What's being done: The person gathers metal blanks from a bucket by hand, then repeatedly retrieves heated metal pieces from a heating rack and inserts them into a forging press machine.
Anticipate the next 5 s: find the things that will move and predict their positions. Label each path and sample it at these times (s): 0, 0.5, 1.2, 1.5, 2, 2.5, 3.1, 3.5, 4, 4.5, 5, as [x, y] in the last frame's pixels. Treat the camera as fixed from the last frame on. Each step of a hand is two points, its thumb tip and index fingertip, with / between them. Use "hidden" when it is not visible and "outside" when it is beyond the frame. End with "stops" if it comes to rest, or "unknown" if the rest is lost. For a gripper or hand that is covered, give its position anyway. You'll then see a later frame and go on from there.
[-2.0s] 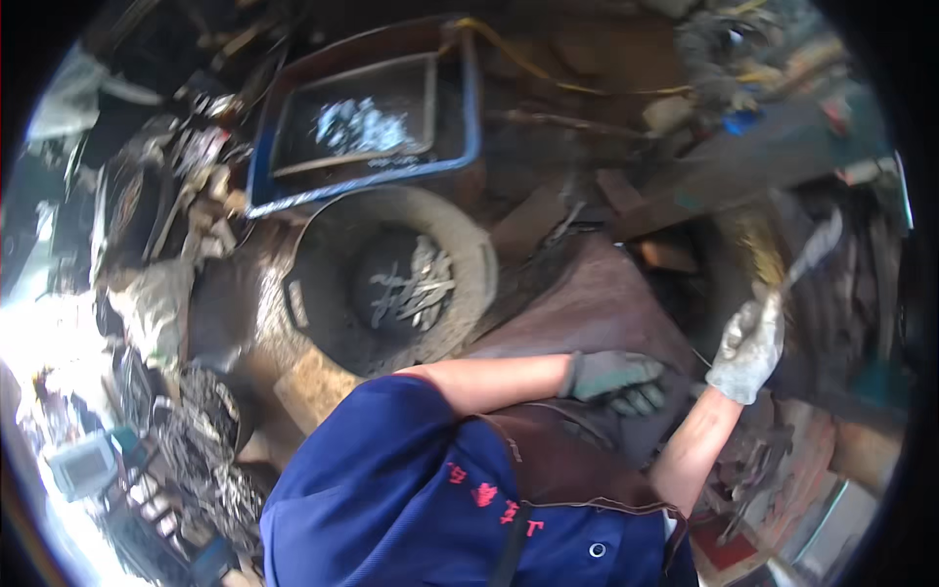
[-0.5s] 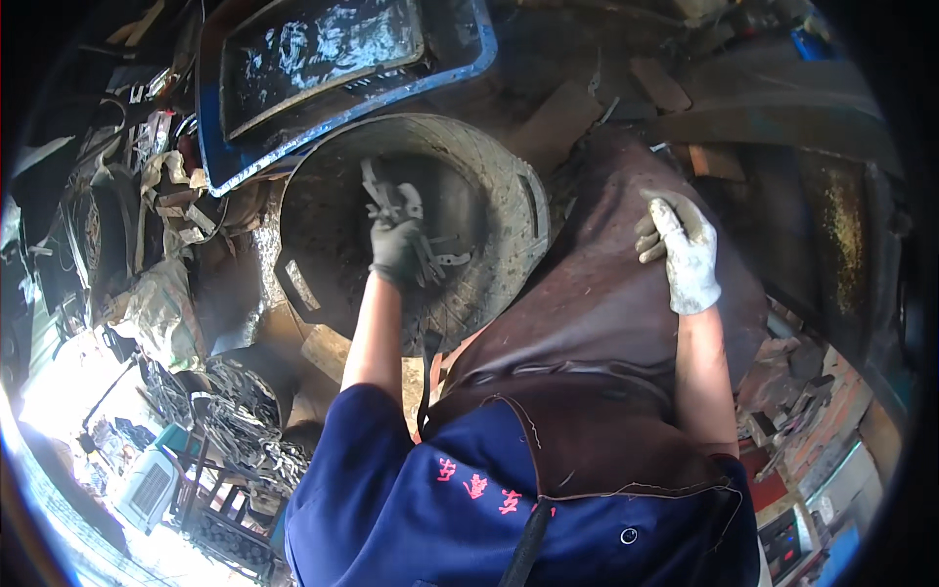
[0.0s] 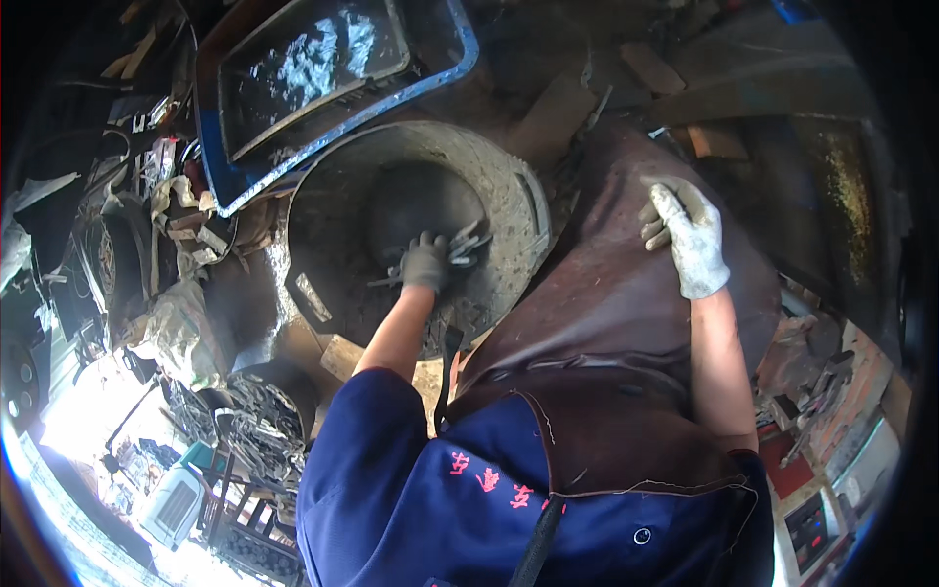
bunch of flat metal blanks: [448, 252] [456, 253] [688, 275] [810, 470] [839, 433] [806, 409] [763, 453] [759, 437] [771, 401] [764, 382] [756, 374]
flat metal blank: hidden hidden hidden hidden hidden hidden hidden hidden hidden [731, 334] [788, 386]
left hand: [451, 255]/[445, 241] [452, 255]/[450, 245] [594, 291]/[628, 220] [759, 389]/[773, 359] [811, 408]/[832, 400] [784, 388]/[791, 377] [722, 421]/[723, 405] [715, 388]/[719, 374] [736, 366]/[739, 354] [726, 332]/[729, 331] [713, 312]/[724, 291]
right hand: [661, 194]/[650, 183] [661, 194]/[653, 184] [687, 208]/[693, 124] [829, 323]/[809, 280] [833, 430]/[846, 400] [801, 361]/[810, 357] [782, 387]/[777, 347] [774, 378]/[768, 365] [751, 371]/[735, 372] [728, 379]/[715, 375] [768, 407]/[776, 398]

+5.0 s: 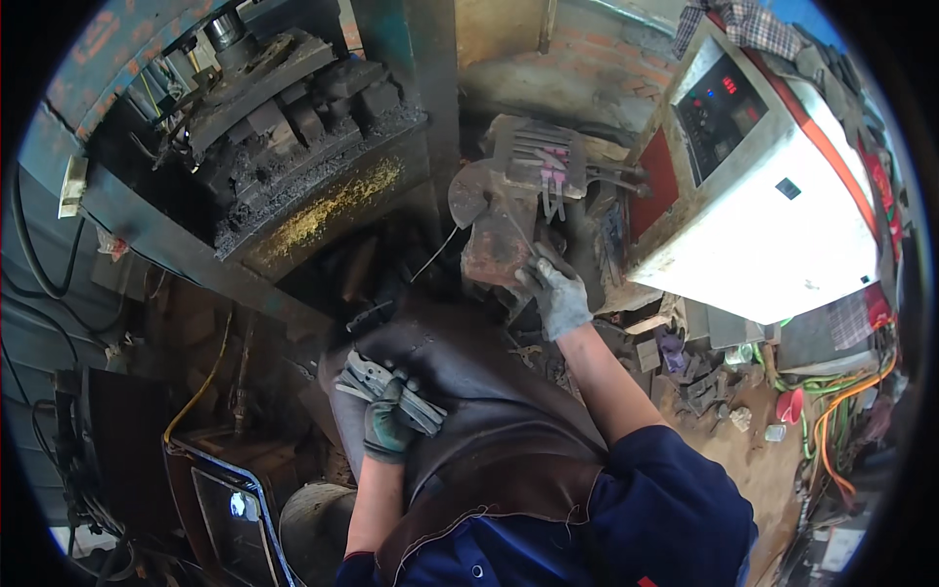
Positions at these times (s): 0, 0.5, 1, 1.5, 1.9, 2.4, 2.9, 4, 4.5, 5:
bunch of flat metal blanks: [387, 390] [395, 386] [397, 384] [403, 381] [398, 383] [392, 380] [390, 386] [396, 379] [414, 384] [397, 380]
heated metal piece: [559, 183] [559, 183] [551, 192] [299, 148] [284, 134] hidden hidden [297, 134] [196, 292] hidden
heated metal piece: [546, 183] [546, 183] hidden hidden hidden hidden hidden hidden hidden [569, 190]
flat metal blank: [519, 235] [521, 199] hidden hidden hidden hidden hidden hidden hidden hidden
left hand: [397, 383]/[390, 363] [411, 382]/[400, 361] [411, 379]/[408, 357] [416, 377]/[411, 357] [411, 379]/[405, 355] [394, 372]/[396, 350] [394, 372]/[393, 362] [406, 369]/[404, 354] [414, 376]/[418, 360] [406, 370]/[402, 356]
right hand: [543, 260]/[538, 246] [522, 208]/[515, 209] [556, 208]/[547, 213] [340, 159]/[337, 172] [298, 131]/[292, 144] [361, 261]/[382, 275] [465, 310]/[464, 316] [398, 146]/[399, 170] [263, 332]/[257, 324] [578, 203]/[567, 216]

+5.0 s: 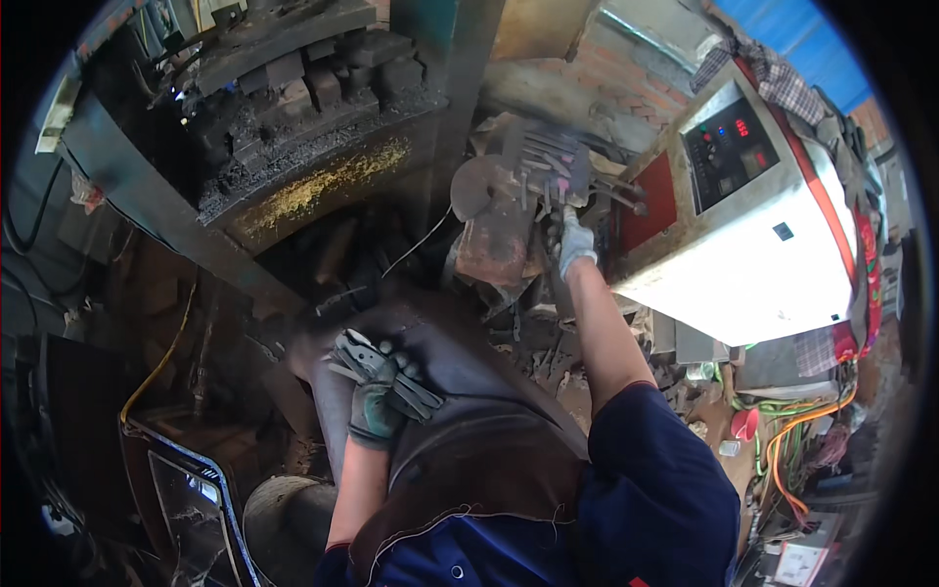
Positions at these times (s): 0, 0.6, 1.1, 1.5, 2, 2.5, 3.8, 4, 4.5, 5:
heated metal piece: [563, 197] [313, 99] [308, 94] [308, 94] [308, 94] [308, 94] [308, 94] [284, 114] hidden hidden
flat metal blank: hidden hidden hidden hidden [391, 372] [379, 356] hidden hidden hidden hidden
left hand: [393, 362]/[387, 347] [395, 367]/[392, 344] [387, 365]/[386, 341] [376, 364]/[377, 336] [373, 366]/[377, 329] [382, 362]/[383, 350] [394, 360]/[397, 343] [389, 370]/[395, 347] [381, 381]/[381, 361] [381, 358]/[379, 344]
right hand: [571, 211]/[558, 222] [331, 111]/[328, 127] [341, 104]/[326, 132] [401, 383]/[420, 370] [419, 385]/[437, 392] [428, 370]/[438, 367] [381, 122]/[380, 142] [302, 120]/[299, 128] [315, 311]/[304, 292] [518, 201]/[511, 211]

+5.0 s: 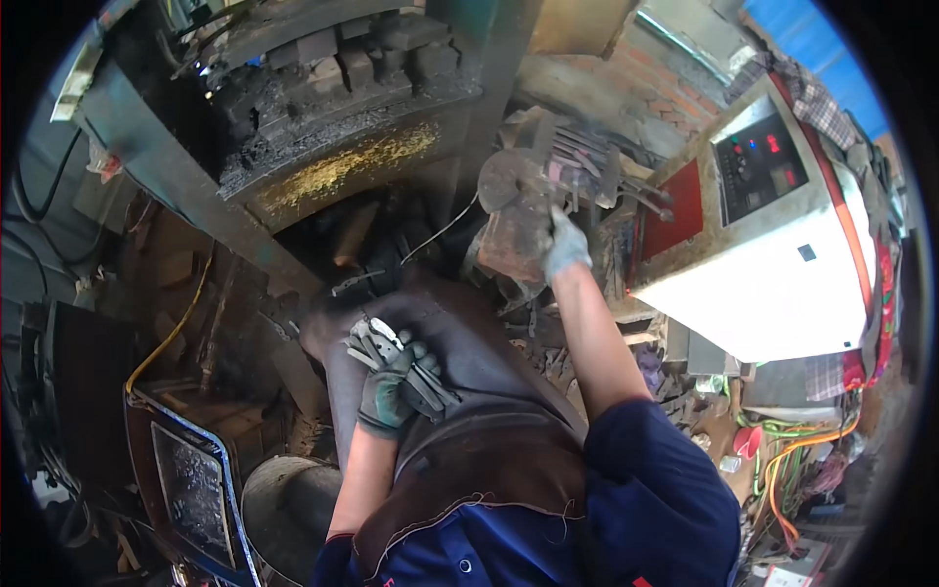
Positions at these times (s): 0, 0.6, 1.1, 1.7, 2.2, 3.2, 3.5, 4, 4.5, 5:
bunch of flat metal blanks: [399, 362] [401, 363] [403, 361] [385, 361] [396, 363] [404, 357] [377, 366] [380, 367] [389, 360] [388, 359]
heated metal piece: [555, 188] [328, 76] [334, 77] hidden hidden [164, 285] hidden hidden hidden hidden
heated metal piece: hidden hidden hidden hidden [574, 192] hidden hidden [554, 196] [316, 87] [306, 75]
flat metal blank: hidden hidden hidden [410, 352] [553, 208] hidden hidden hidden hidden hidden
left hand: [409, 350]/[407, 336] [409, 353]/[411, 332] [403, 347]/[413, 328] [393, 346]/[389, 324] [401, 347]/[404, 324] [415, 354]/[424, 326] [386, 359]/[393, 329] [393, 350]/[395, 323] [399, 349]/[398, 316] [399, 348]/[400, 315]
right hand: [558, 204]/[550, 213] [354, 84]/[342, 98] [378, 104]/[370, 130] [447, 363]/[449, 360] [556, 226]/[546, 229] [251, 291]/[250, 277] [444, 229]/[430, 232] [566, 216]/[554, 218] [349, 98]/[341, 115] [338, 85]/[330, 92]

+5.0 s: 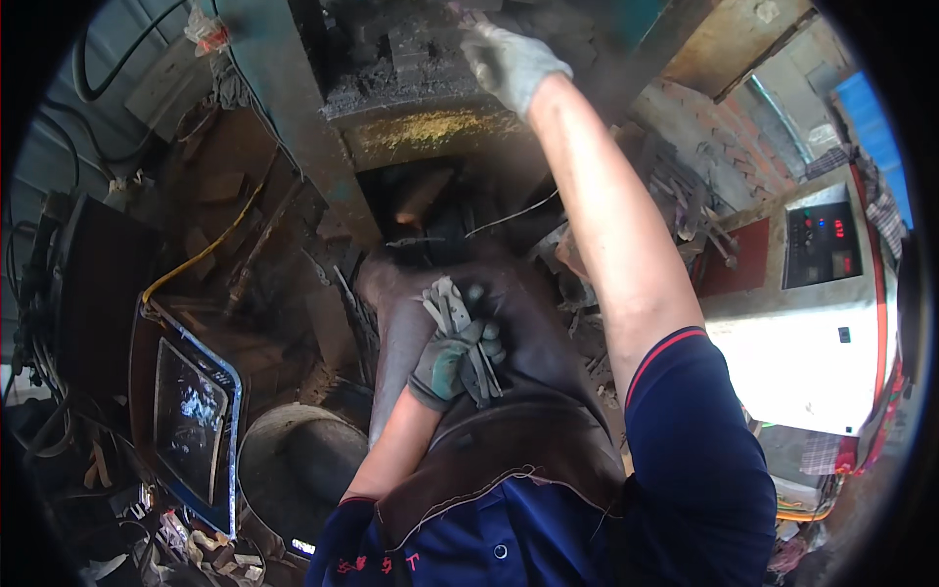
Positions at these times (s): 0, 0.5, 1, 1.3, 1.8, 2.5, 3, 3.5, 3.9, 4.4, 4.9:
heated metal piece: [467, 18] hidden hidden hidden hidden [482, 23] [146, 317] hidden hidden hidden hidden
heated metal piece: hidden hidden hidden hidden hidden hidden hidden [675, 225] [611, 132] [481, 29] [483, 30]
flat metal blank: hidden [471, 342] [489, 355] [572, 242] [654, 236] hidden hidden hidden hidden hidden hidden
left hand: [478, 325]/[483, 291] [469, 318]/[474, 282] [483, 341]/[496, 321] [468, 319]/[480, 314] [469, 318]/[481, 311] [477, 328]/[491, 316] [455, 327]/[469, 313] [470, 316]/[483, 313] [476, 327]/[492, 312] [477, 327]/[489, 315] [478, 328]/[492, 308]
right hand: [492, 40]/[477, 44] [488, 352]/[507, 349] [493, 296]/[494, 307] [619, 270]/[605, 269] [653, 255]/[643, 244] [498, 37]/[482, 60] [344, 267]/[323, 217] [674, 240]/[657, 240] [629, 185]/[612, 190] [496, 43]/[480, 52] [506, 55]/[491, 72]

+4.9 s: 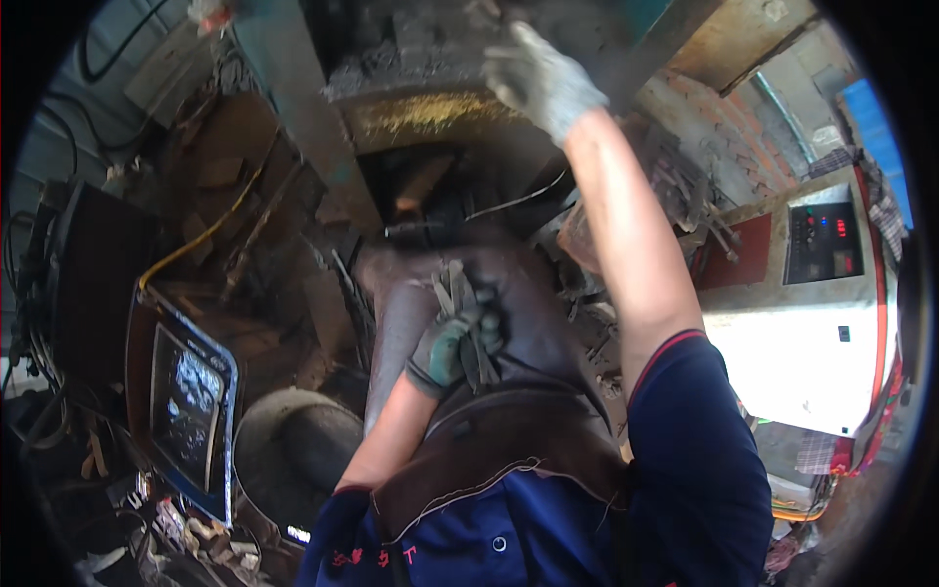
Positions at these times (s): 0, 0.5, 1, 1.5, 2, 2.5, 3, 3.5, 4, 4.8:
heated metal piece: [489, 15] hidden hidden hidden hidden [465, 18] hidden hidden hidden hidden
heated metal piece: hidden hidden hidden hidden hidden hidden hidden [642, 193] [485, 20] outside
flat metal blank: hidden [464, 299] [589, 234] [658, 229] [667, 209] hidden hidden hidden hidden hidden
left hand: [477, 312]/[491, 293] [470, 314]/[480, 291] [461, 296]/[474, 300] [458, 295]/[473, 299] [457, 295]/[473, 300] [470, 312]/[487, 304] [474, 306]/[491, 306] [465, 293]/[478, 299] [467, 305]/[483, 299] [470, 306]/[483, 300]
right hand: [511, 40]/[495, 56] [479, 335]/[507, 328] [615, 271]/[602, 271] [656, 260]/[651, 254] [662, 222]/[646, 227] [484, 28]/[469, 37] [442, 222]/[426, 207] [641, 199]/[631, 199] [517, 59]/[497, 68] [484, 13]/[467, 17]

